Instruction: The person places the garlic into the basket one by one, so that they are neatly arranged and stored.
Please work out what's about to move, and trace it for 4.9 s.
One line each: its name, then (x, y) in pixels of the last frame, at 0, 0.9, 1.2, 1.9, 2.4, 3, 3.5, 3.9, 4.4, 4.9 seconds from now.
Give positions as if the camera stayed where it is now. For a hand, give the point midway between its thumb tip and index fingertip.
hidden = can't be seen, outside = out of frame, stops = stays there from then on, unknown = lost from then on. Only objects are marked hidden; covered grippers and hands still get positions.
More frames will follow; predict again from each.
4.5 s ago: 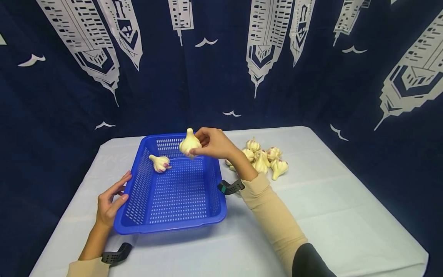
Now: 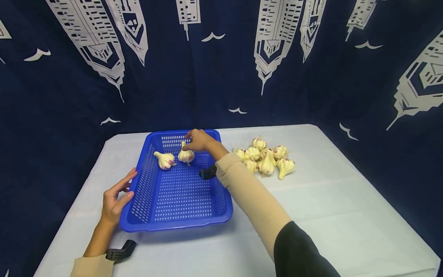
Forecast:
right hand: (189, 144) (196, 144) (200, 144) (214, 145) (226, 149) (241, 156) (253, 164) (257, 173) (256, 181) (255, 184)

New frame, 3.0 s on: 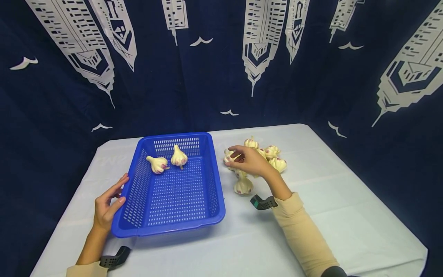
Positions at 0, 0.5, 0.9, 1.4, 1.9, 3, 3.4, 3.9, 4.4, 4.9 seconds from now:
garlic bulb: (243, 185) (243, 185) (243, 185) (243, 185) (243, 186) (243, 186) (244, 183) (243, 177) (238, 171) (236, 166)
right hand: (233, 157) (244, 165) (249, 173) (249, 181) (247, 184) (249, 184) (250, 181) (249, 177) (246, 170) (243, 164)

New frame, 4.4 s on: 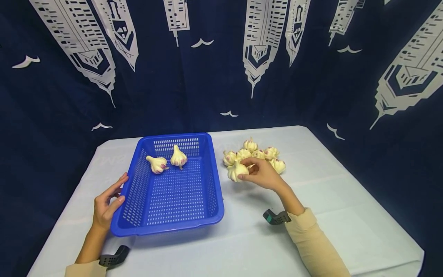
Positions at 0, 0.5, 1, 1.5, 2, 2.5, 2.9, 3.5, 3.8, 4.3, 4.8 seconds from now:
garlic bulb: (237, 172) (236, 166) (230, 160) (221, 155) (211, 154) (202, 153) (196, 152) (189, 148) (186, 144) stops
right hand: (245, 171) (242, 165) (238, 159) (227, 154) (217, 153) (207, 152) (201, 150) (194, 147) (192, 143) (190, 143) (189, 146)

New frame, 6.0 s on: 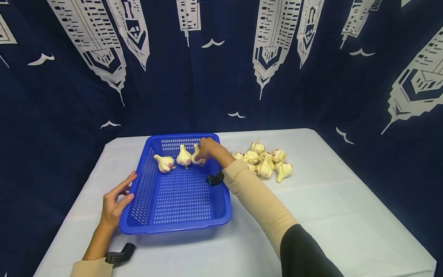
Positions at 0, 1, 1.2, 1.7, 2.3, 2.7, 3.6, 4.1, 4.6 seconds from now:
right hand: (203, 156) (205, 157) (206, 155) (204, 150) (206, 144) (208, 144) (220, 146) (232, 149) (250, 151)

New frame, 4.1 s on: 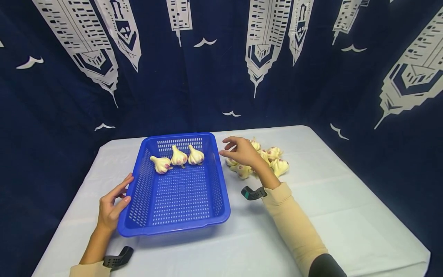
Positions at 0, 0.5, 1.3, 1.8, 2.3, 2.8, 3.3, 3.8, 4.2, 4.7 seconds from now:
garlic bulb: (280, 167) (280, 167) (280, 167) (280, 167) (280, 168) (284, 162) (275, 156) (261, 151) (253, 151) (242, 152)
right hand: (227, 148) (245, 150) (281, 146) (288, 155) (287, 162) (291, 158) (284, 152) (268, 150) (259, 151) (247, 150)

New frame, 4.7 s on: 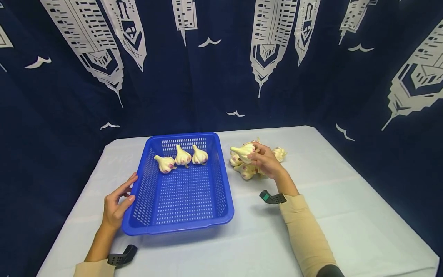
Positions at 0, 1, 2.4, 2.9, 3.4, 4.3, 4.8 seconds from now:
garlic bulb: (246, 152) (230, 149) (199, 153) (191, 155) (181, 153) (164, 154) (163, 169)
right hand: (251, 151) (234, 149) (203, 154) (194, 156) (183, 154) (169, 155) (169, 169)

